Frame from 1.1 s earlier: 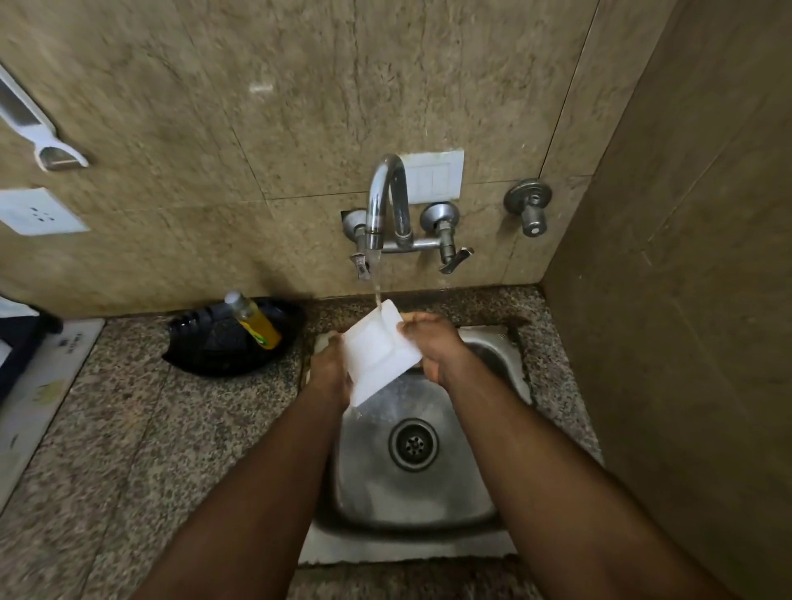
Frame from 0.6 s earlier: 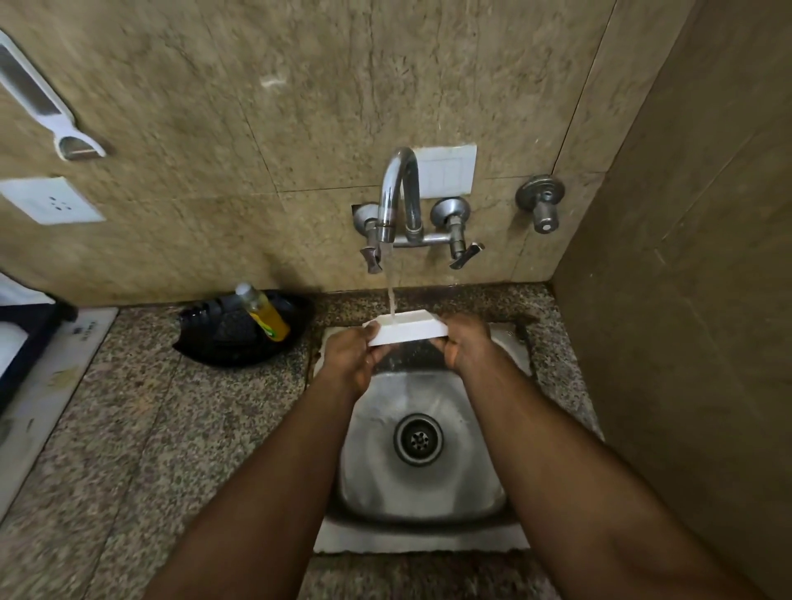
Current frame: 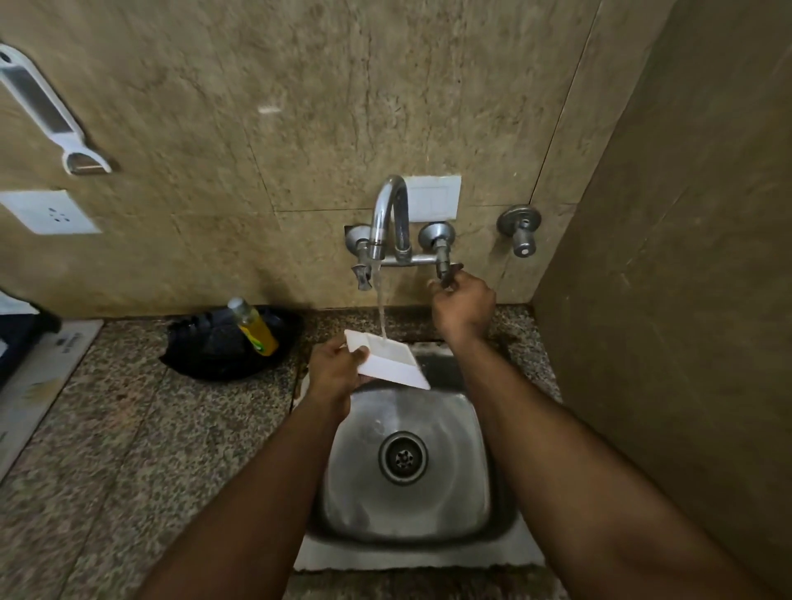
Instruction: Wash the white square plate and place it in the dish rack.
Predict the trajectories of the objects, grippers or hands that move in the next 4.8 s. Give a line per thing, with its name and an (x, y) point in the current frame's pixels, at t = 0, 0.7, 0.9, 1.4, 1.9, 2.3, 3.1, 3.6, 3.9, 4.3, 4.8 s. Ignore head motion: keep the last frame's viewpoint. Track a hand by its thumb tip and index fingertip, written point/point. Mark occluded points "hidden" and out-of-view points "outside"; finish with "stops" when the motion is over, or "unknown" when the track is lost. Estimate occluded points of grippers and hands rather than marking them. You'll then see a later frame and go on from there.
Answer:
white square plate: (387, 359) (394, 348) (391, 354) (391, 372) (389, 360) (396, 347) (386, 308) (372, 272) (378, 339) (306, 372) (38, 359)
left hand: (367, 353)/(360, 341) (369, 356)/(365, 337) (358, 369)/(359, 344) (355, 376)/(361, 378) (353, 382)/(345, 348) (352, 364)/(347, 331) (328, 317)/(330, 285) (307, 284)/(305, 247) (327, 353)/(331, 317) (264, 402)/(256, 378) outside
right hand: (434, 277)/(443, 280) (418, 336)/(428, 338) (423, 349)/(425, 347) (421, 370)/(428, 357) (432, 376)/(427, 360) (437, 349)/(446, 320) (438, 312)/(441, 301) (434, 273)/(438, 261) (426, 336)/(427, 330) (342, 368)/(345, 369) (90, 357)/(90, 362)

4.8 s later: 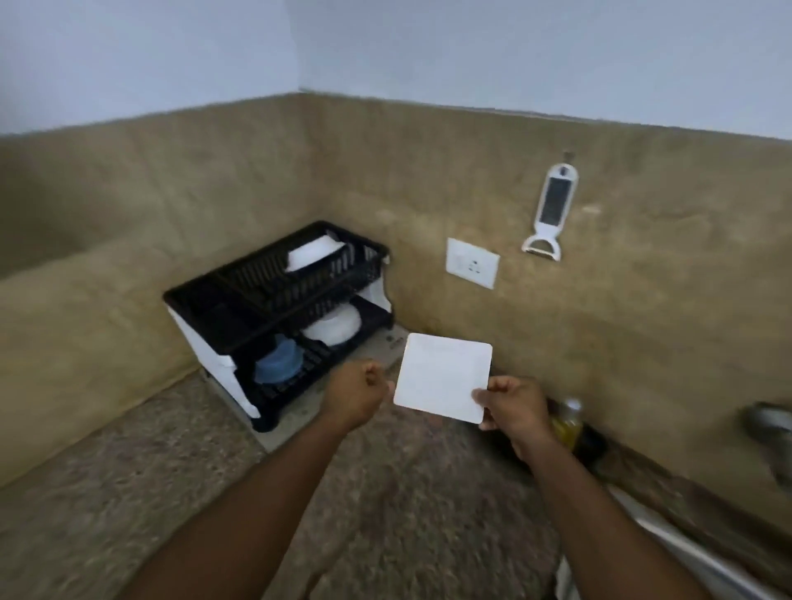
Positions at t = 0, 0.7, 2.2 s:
white square plate: (443, 376) (254, 252) (256, 277)
left hand: (392, 386)/(386, 382) (265, 301)/(246, 283) (270, 306)/(237, 278)
right hand: (474, 395)/(474, 399) (286, 255)/(281, 246) (276, 287)/(268, 265)

